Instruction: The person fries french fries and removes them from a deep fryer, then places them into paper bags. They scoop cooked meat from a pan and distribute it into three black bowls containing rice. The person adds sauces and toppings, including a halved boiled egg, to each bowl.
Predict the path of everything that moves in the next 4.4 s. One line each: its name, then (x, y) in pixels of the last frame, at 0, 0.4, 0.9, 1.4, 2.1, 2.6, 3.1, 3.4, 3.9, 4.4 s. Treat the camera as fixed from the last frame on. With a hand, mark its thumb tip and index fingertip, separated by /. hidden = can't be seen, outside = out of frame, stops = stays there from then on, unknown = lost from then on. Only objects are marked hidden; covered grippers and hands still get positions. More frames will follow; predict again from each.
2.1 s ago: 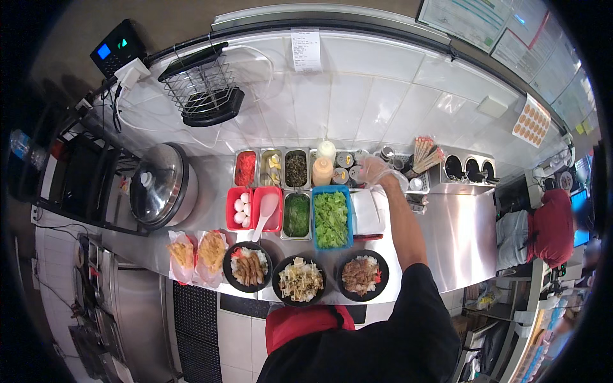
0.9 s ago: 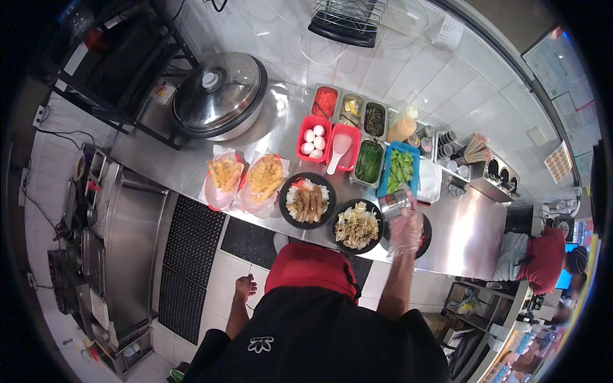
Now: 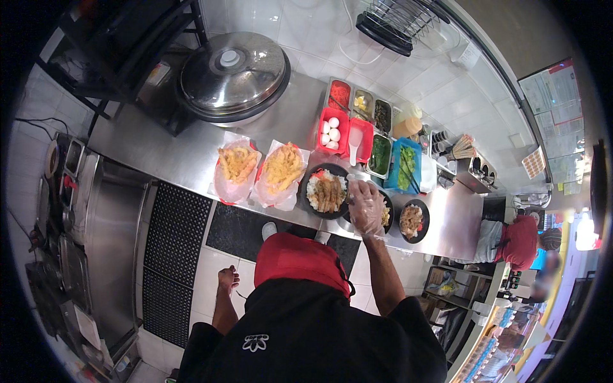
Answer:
metal seasoning shaker with yellow label: (356, 188) (339, 191) (425, 151) (416, 124) stops
white egg: hidden hidden hidden hidden hidden hidden hidden (306, 155) (297, 167) (369, 204)
left hand: (233, 266)/(235, 270) (234, 268)/(236, 273) (232, 264)/(234, 261) (264, 285)/(264, 288) (255, 264)/(256, 280) (212, 215)/(210, 228) (291, 157)/(284, 148) (318, 158)/(313, 146) (300, 175)/(300, 155) (373, 209)/(364, 190)
right hand: (354, 202)/(353, 181) (337, 201)/(344, 175) (413, 153)/(427, 146) (411, 124)/(418, 123) (444, 131)/(445, 128) (330, 138)/(330, 134) (325, 136)/(334, 129) (329, 149)/(331, 150) (436, 175)/(433, 176) (472, 167)/(472, 167)

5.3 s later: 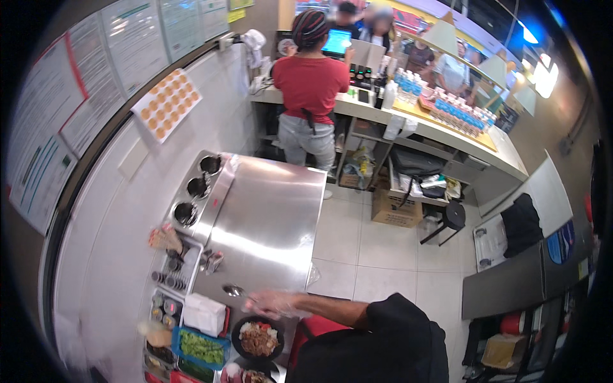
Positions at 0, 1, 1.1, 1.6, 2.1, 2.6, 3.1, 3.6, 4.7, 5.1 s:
white egg: hidden (261, 347) (261, 342) (260, 339) (259, 341) (250, 336) (254, 336) (258, 336) (257, 334) (250, 332)
metal spoon: (239, 293) (249, 331) (250, 338) (246, 318) (233, 327) (228, 329) hidden hidden (234, 333) (227, 327)
left hand: (242, 380)/(228, 372) (264, 351)/(258, 346) (264, 346)/(258, 342) (262, 343)/(258, 337) (266, 343)/(258, 335) (266, 340)/(254, 336) (272, 329)/(267, 327) (266, 334)/(258, 332) (265, 344)/(257, 334) (259, 344)/(248, 334)
right hand: (257, 308)/(249, 309) (274, 340)/(273, 335) (276, 343)/(272, 340) (274, 334)/(270, 331) (265, 342)/(262, 330) (258, 343)/(250, 338) (263, 330)/(261, 326) (258, 339)/(251, 334) (260, 330)/(256, 327) (256, 329)/(253, 323)

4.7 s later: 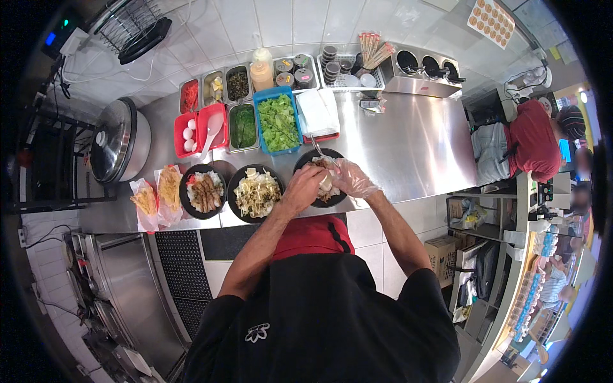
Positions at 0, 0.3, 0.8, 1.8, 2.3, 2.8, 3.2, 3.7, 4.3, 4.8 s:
white egg: (328, 172) (328, 164) (324, 166) (215, 206) (87, 257) hidden hidden hidden hidden hidden
metal spoon: (317, 148) (320, 139) (347, 128) (293, 125) (195, 179) (224, 161) (285, 117) (334, 80) (348, 101) (336, 101)
left hand: (318, 184)/(326, 172) (317, 178)/(327, 163) (313, 175)/(314, 159) (218, 218)/(208, 202) (90, 258)/(88, 258) (143, 264)/(140, 265) (203, 267)/(208, 269) (209, 251)/(212, 255) (259, 277)/(262, 277) (262, 283)/(259, 279)
right hand: (335, 174)/(335, 169) (333, 169)/(338, 164) (339, 165)/(347, 161) (308, 151)/(315, 147) (219, 202)/(229, 197) (233, 191)/(246, 197) (298, 147)/(299, 153) (343, 103)/(338, 110) (350, 117)/(352, 114) (345, 93)/(351, 84)

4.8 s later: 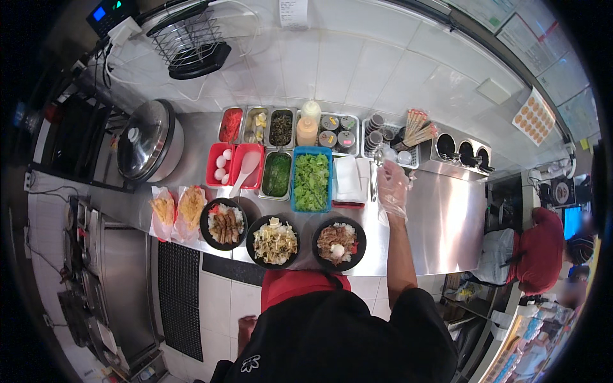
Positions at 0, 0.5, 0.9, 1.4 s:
metal seasoning shaker with pink label: (346, 140) (347, 139) (368, 157) (373, 239)
left hand: (253, 314)/(251, 310) (248, 309)/(248, 310) (250, 307)/(252, 311) (223, 277)/(225, 278)
right hand: (380, 171)/(388, 162) (346, 145)/(355, 140) (361, 168)/(378, 148) (372, 244)/(372, 226)

